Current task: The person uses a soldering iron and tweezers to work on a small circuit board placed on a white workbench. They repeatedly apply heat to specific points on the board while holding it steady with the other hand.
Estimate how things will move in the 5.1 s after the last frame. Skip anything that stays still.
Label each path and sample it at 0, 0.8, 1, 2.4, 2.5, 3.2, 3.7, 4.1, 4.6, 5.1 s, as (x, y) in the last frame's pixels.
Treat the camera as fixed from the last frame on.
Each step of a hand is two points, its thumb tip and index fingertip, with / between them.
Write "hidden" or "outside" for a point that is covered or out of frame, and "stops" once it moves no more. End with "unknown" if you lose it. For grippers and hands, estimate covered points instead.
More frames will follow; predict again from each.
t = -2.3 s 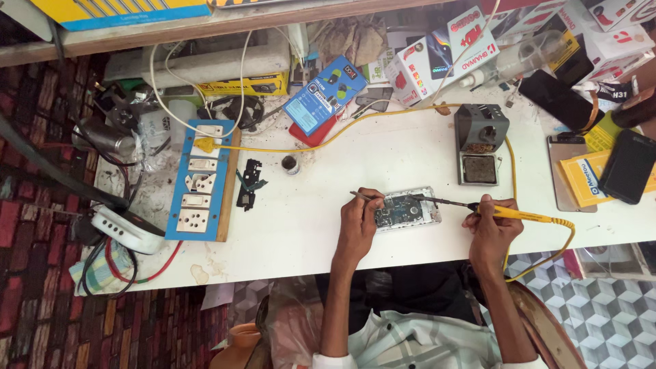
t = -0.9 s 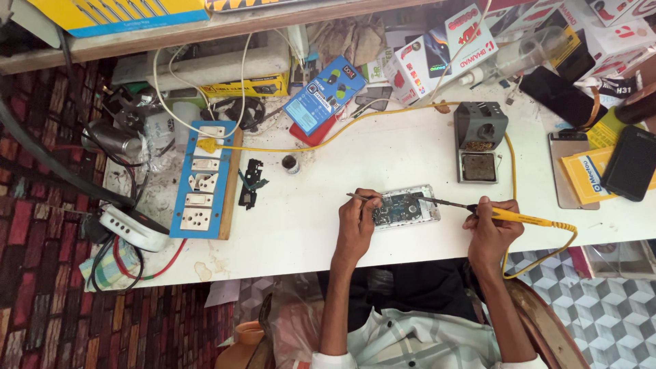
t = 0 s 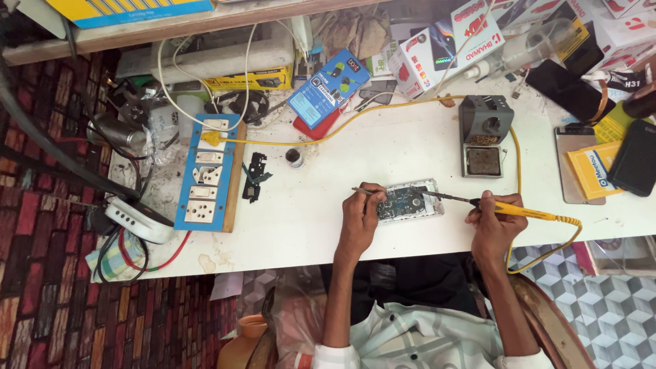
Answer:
metal tweezers: (367, 193) (367, 193) (367, 193) (366, 177) (371, 176) (359, 183) (362, 187) (363, 183) (368, 183) (368, 185)
left hand: (381, 191)/(384, 194) (380, 191)/(383, 196) (380, 192)/(383, 196) (380, 177)/(386, 180) (384, 176)/(391, 178) (370, 183)/(380, 185) (373, 184)/(383, 189) (373, 184)/(380, 188) (380, 185)/(386, 190) (373, 183)/(386, 187)

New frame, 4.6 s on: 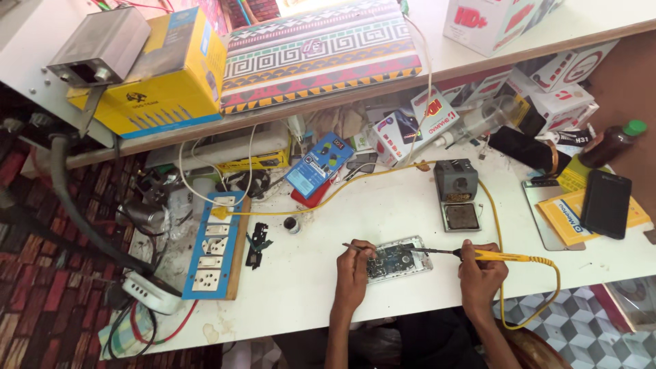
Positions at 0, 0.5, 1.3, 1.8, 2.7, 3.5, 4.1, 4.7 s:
metal tweezers: (357, 248) (356, 250) (350, 251) (352, 253) (351, 254) (350, 249) (348, 243) (336, 245)
left hand: (368, 249)/(375, 253) (360, 248)/(373, 251) (358, 249)/(366, 253) (357, 250)/(367, 251) (359, 253)/(367, 252) (357, 247)/(365, 250) (356, 240)/(363, 245) (344, 244)/(354, 247)

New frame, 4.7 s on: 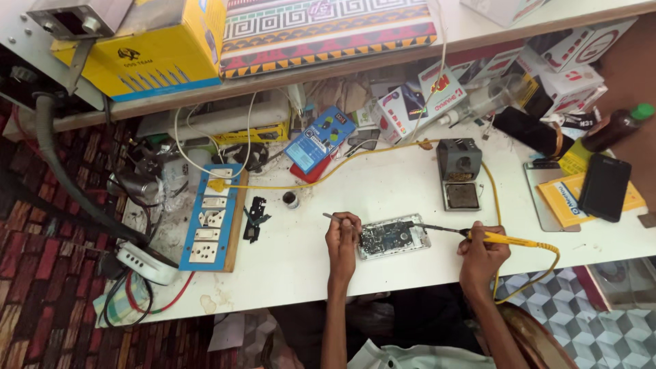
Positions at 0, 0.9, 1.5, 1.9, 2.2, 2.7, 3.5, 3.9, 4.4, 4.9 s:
metal tweezers: (339, 219) (349, 225) (349, 228) (351, 228) (351, 231) (351, 229) (360, 220) (352, 230) (337, 216) (338, 211)
left hand: (347, 219)/(357, 222) (357, 225)/(365, 228) (358, 228)/(367, 229) (359, 229)/(368, 232) (360, 232)/(368, 232) (364, 229)/(367, 226) (369, 218)/(375, 219) (360, 226)/(366, 223) (344, 212)/(352, 213) (346, 209)/(351, 205)
right hand: (478, 222)/(478, 234) (474, 224)/(476, 235) (473, 225)/(475, 237) (468, 225)/(471, 237) (471, 226)/(476, 238) (472, 227)/(476, 239) (471, 226)/(473, 237) (471, 223)/(471, 234) (466, 223)/(464, 234) (464, 220)/(462, 232)

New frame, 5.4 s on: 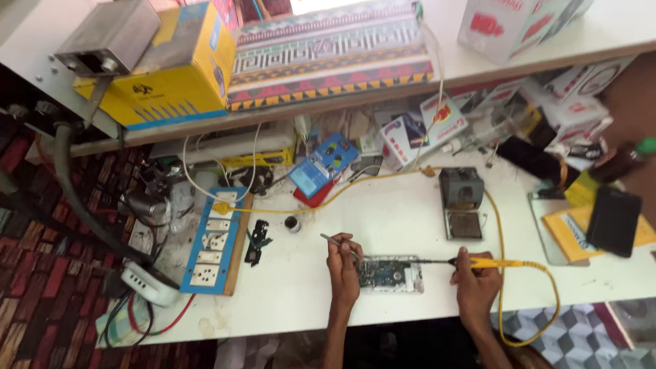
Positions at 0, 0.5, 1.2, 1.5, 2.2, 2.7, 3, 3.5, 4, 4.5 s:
metal tweezers: (338, 244) (335, 252) (336, 245) (341, 249) (343, 253) (346, 252) (347, 255) (349, 257) stops
left hand: (344, 242)/(353, 238) (343, 249)/(350, 245) (347, 245)/(354, 246) (349, 250)/(356, 252) (352, 251)/(358, 256) (354, 251)/(362, 254) (354, 254)/(362, 256) stops

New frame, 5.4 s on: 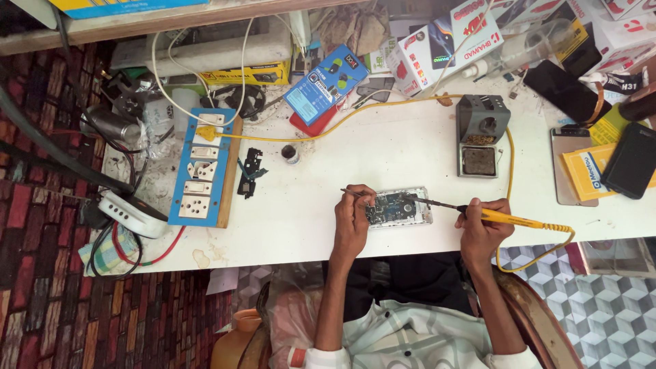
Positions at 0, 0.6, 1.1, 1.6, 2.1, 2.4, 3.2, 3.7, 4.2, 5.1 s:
yellow soldering iron: (489, 214) (493, 214) (490, 213) (491, 210) (492, 210) (495, 207) (490, 205) stops
right hand: (476, 199)/(481, 209) (481, 198)/(482, 209) (476, 198)/(480, 208) (480, 195)/(482, 206) (482, 195)/(482, 206) (485, 193)/(485, 205) (478, 191)/(478, 203) (481, 187)/(480, 199) stops

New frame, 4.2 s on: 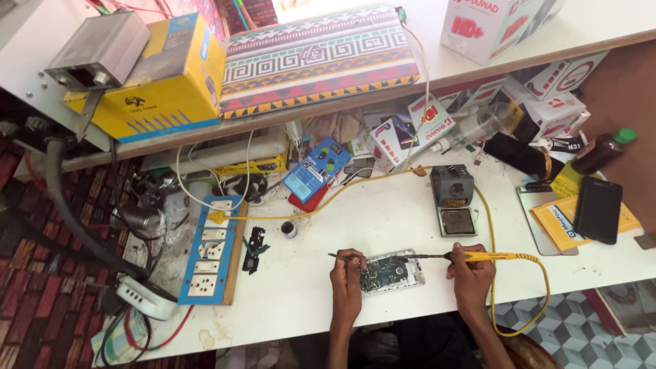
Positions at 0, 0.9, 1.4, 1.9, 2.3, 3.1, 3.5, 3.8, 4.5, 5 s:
yellow soldering iron: (470, 256) (472, 256) (468, 256) (466, 267) (466, 282) (466, 290) (468, 286) (471, 283) (474, 272) (478, 272)
right hand: (457, 245)/(458, 256) (459, 243)/(462, 257) (453, 244)/(456, 256) (452, 254)/(457, 264) (449, 269)/(457, 276) (447, 273)/(457, 281) (452, 271)/(459, 280) (454, 269)/(462, 275) (461, 259)/(465, 270) (465, 259)/(469, 272)

